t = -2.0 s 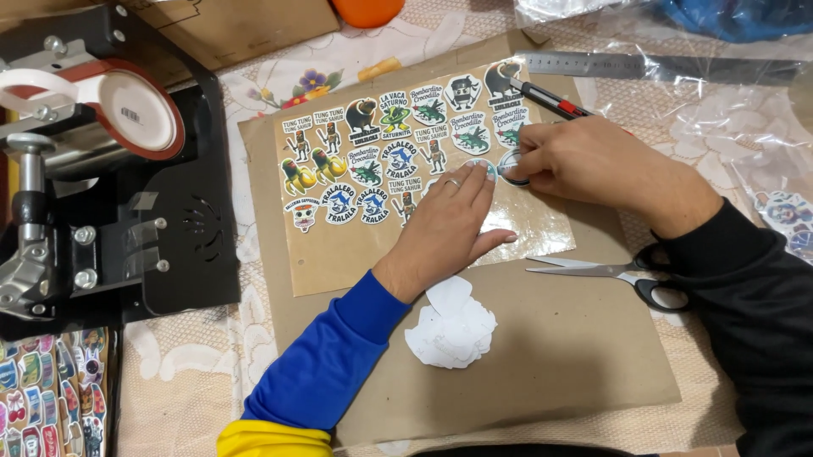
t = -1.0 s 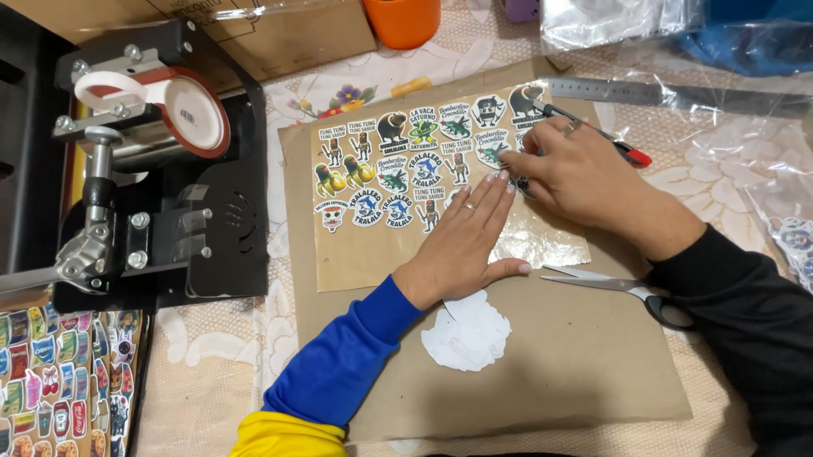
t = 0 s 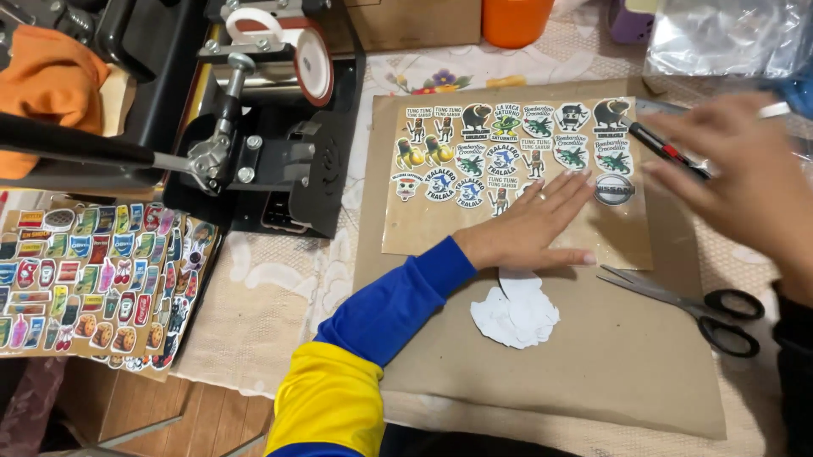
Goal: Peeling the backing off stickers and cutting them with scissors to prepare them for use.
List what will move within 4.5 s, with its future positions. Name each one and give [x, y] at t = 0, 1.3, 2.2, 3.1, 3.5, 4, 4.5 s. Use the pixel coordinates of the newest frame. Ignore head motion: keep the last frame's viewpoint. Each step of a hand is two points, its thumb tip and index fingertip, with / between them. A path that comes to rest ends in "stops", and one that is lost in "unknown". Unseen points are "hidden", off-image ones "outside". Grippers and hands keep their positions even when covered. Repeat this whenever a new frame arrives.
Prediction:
black-handled scissors: [683, 303] [683, 303] [688, 305] [587, 392] [589, 392] [590, 382] [603, 364]
left hand: [594, 260]/[596, 180] [288, 227]/[289, 229] [435, 301]/[434, 299] [541, 326]/[547, 320] [542, 324]/[551, 320] [541, 321]/[544, 320] [522, 310]/[509, 247]
right hand: [646, 171]/[640, 114] [676, 246]/[673, 240] [730, 332]/[707, 294] outside/[573, 388] [569, 453]/[584, 379] [567, 422]/[588, 376] [607, 376]/[619, 347]

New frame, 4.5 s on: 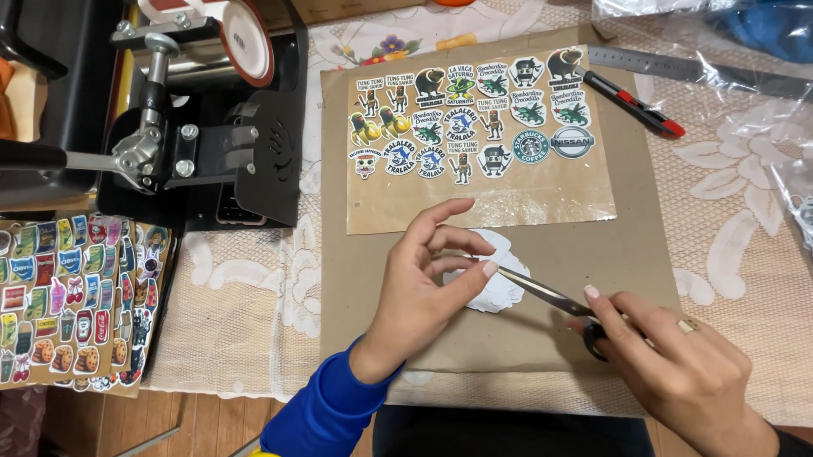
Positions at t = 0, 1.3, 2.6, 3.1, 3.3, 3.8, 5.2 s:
black-handled scissors: [578, 311] [595, 221] [624, 237] stops
white rounded triangular sticker: [493, 242] [493, 242] hidden [483, 243] [460, 244] [406, 247] [397, 244]
left hand: [490, 267]/[471, 204] [484, 245]/[463, 189] [461, 252]/[506, 212] [476, 258]/[516, 237] [451, 238]/[473, 212] [405, 276]/[402, 230] [513, 327]/[512, 262]
right hand: [582, 322]/[591, 292] [594, 267]/[577, 245] [512, 273]/[504, 243] [499, 311]/[503, 257] [498, 305]/[504, 250] [507, 279]/[506, 247] [535, 258]/[525, 246]

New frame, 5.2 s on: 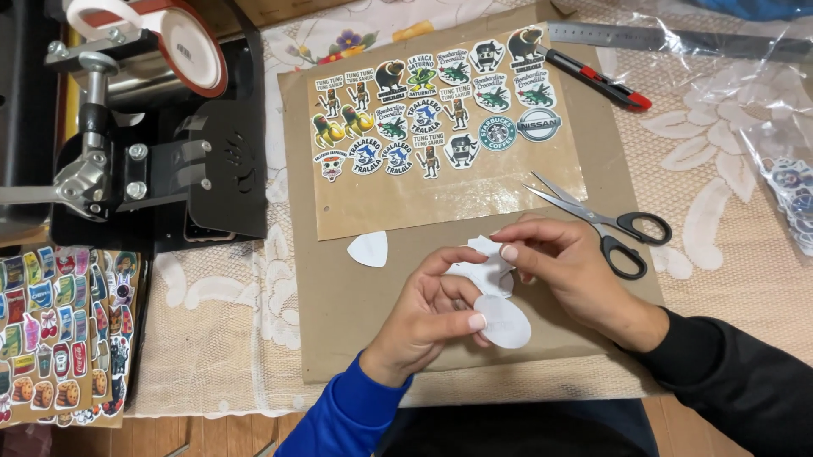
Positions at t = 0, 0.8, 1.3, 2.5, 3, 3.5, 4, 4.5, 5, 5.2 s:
white oval sticker: [503, 322] [509, 295] [485, 264] [484, 265] [367, 270] stops
left hand: [484, 322]/[481, 256] [490, 302]/[464, 227] [480, 286]/[475, 261] [471, 279]/[470, 273] [340, 254]/[326, 238] [167, 212]/[148, 209] [158, 263]/[158, 257] [132, 262]/[119, 252] [127, 260]/[115, 253] [120, 262]/[122, 258]
right hand: [502, 251]/[493, 238] [516, 238]/[515, 241] [492, 287]/[496, 286] [485, 275]/[478, 270] [492, 261]/[483, 255] [489, 261]/[481, 256] [493, 267]/[485, 263] stops

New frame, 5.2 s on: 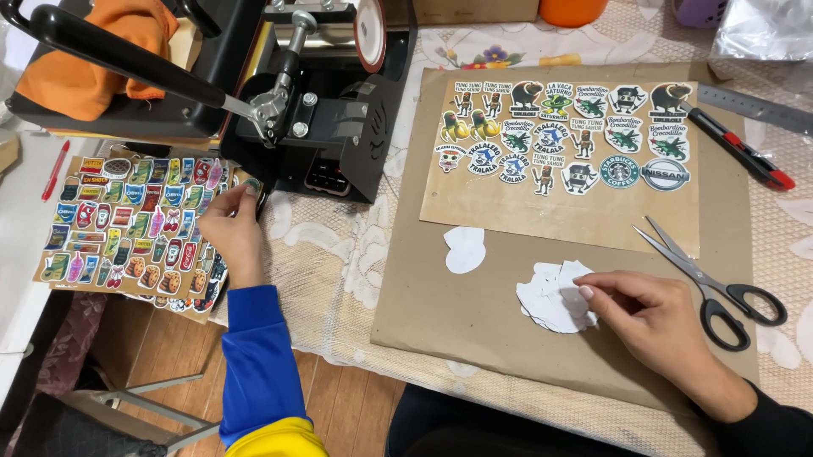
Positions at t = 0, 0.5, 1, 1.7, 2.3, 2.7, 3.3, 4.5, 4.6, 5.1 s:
black-handled scissors: [696, 275] [696, 275] [696, 275] [696, 275] [702, 284] [706, 287] [669, 376] [671, 354] [675, 347] [660, 332]
left hand: [249, 188]/[250, 185] [407, 265]/[409, 266] [586, 287]/[590, 279] [599, 295]/[598, 268] [593, 268]/[592, 264] [663, 270]/[661, 266] [678, 303]/[683, 293] [670, 282]/[666, 274] [657, 262]/[655, 215] [649, 259]/[667, 176]
right hand: [588, 293]/[580, 288] [580, 301]/[580, 278] [607, 300]/[607, 283] [618, 292]/[618, 291] [721, 333]/[718, 294] [726, 327]/[716, 287] [615, 415]/[646, 365] [611, 363]/[657, 338] [619, 350]/[669, 331] [648, 339]/[671, 317]

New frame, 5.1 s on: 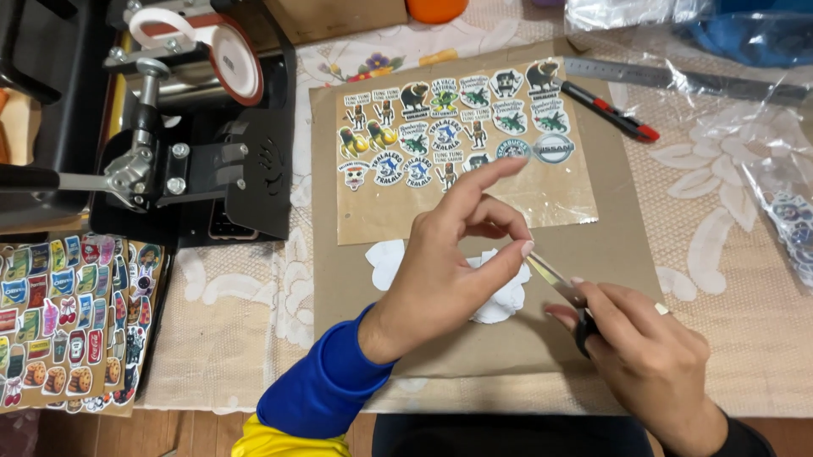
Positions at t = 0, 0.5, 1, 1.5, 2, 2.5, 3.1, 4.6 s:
black-handled scissors: [574, 297] [613, 271] [618, 269] [572, 307] [574, 312] [576, 313] [611, 273] [641, 284]
left hand: [527, 242]/[522, 161] [498, 277]/[511, 194] [498, 271]/[506, 194] [495, 269]/[508, 195] [501, 262]/[516, 193] [493, 259]/[519, 193] [497, 263]/[505, 195] [500, 254]/[500, 192]
right hand: [564, 307]/[577, 283] [598, 287]/[620, 273] [595, 285]/[623, 279] [609, 343]/[581, 312] [618, 334]/[591, 320] [613, 335]/[590, 323] [640, 315]/[631, 276] [532, 241]/[531, 210]

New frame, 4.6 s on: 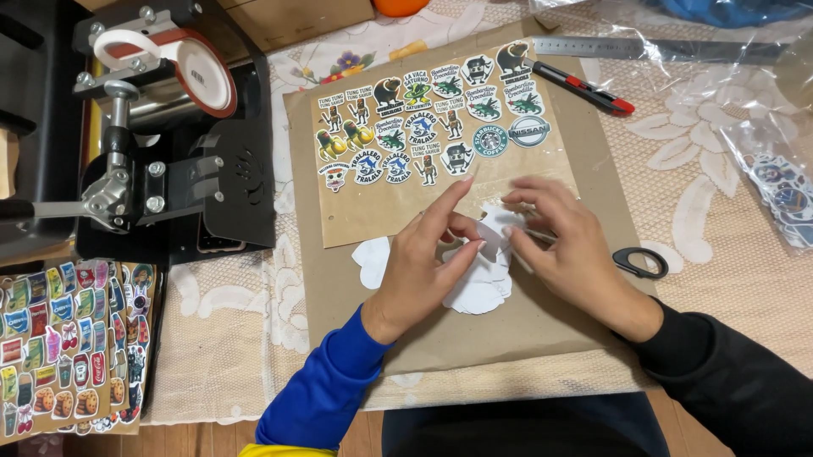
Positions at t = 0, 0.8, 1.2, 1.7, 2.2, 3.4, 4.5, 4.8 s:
black-handled scissors: [622, 259] [622, 259] [622, 259] [622, 259] [622, 259] [622, 259] [586, 258] [592, 262]
white rounded sticker: [489, 237] [476, 246] [472, 236] [424, 286] [397, 295] [382, 294] stops
white narrow oval sticker: hidden hidden hidden [490, 235] [512, 195] stops
left hand: [477, 242]/[469, 181] [479, 245]/[443, 169] [471, 234]/[429, 162] [418, 286]/[408, 207] [426, 258]/[425, 248] [500, 299]/[506, 282] [470, 274]/[467, 272] [475, 275]/[472, 271]
right hand: [509, 227]/[505, 196] [488, 263]/[481, 251] [501, 253]/[493, 235] [508, 245]/[503, 227] [535, 204]/[528, 187] [520, 297]/[531, 296] [613, 290]/[599, 250] [628, 313]/[614, 268]

